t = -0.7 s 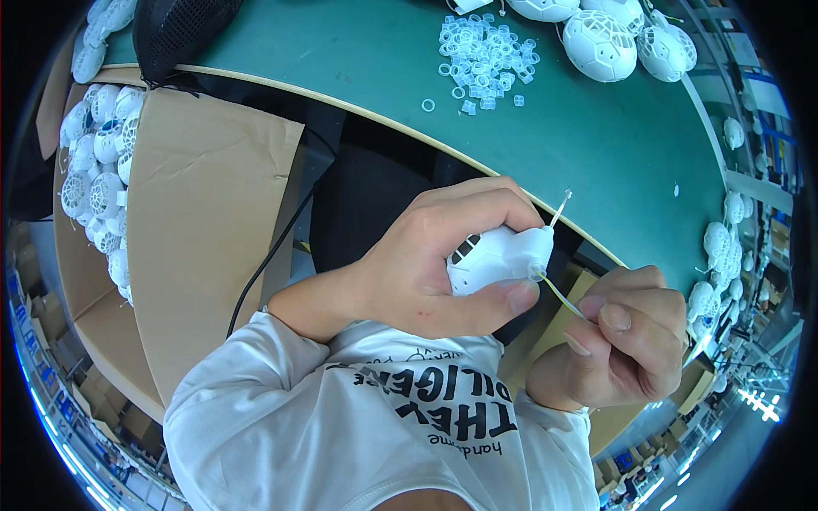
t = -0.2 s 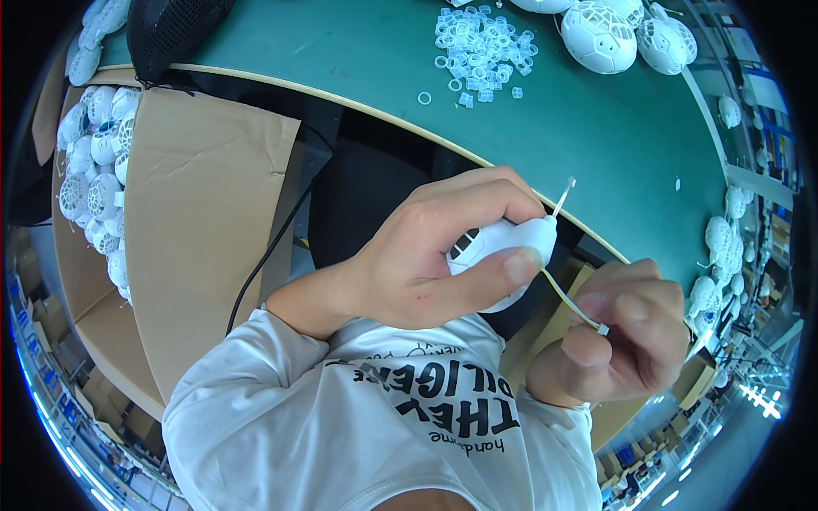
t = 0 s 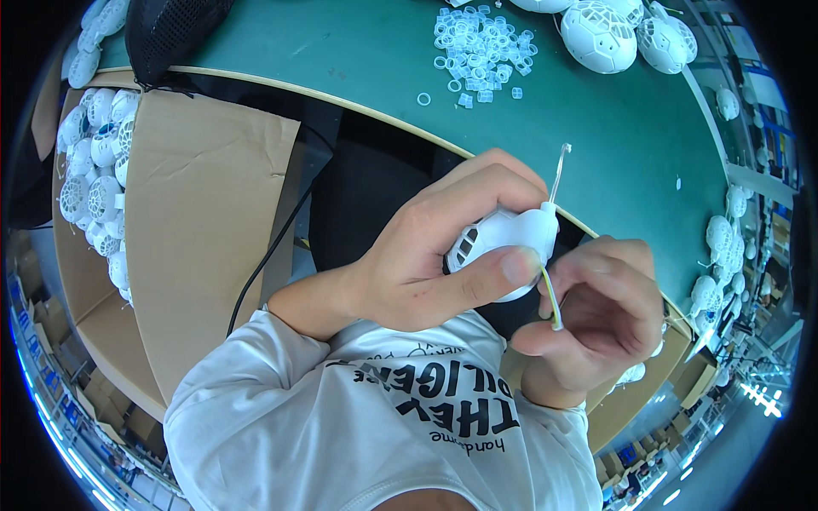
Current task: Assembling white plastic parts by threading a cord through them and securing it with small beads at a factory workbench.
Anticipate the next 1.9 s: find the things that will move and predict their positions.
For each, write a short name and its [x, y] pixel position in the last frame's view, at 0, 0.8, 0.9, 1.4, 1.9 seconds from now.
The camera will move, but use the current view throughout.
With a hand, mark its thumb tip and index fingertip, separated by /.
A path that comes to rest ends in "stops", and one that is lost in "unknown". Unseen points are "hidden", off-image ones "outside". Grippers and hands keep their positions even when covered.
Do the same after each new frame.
left hand: [518, 273]/[542, 225] [529, 272]/[548, 207] [527, 274]/[549, 212] [524, 296]/[548, 216] [529, 293]/[539, 214]
right hand: [499, 336]/[578, 271] [524, 277]/[549, 245] [524, 275]/[550, 244] [523, 276]/[552, 251] [532, 284]/[553, 256]

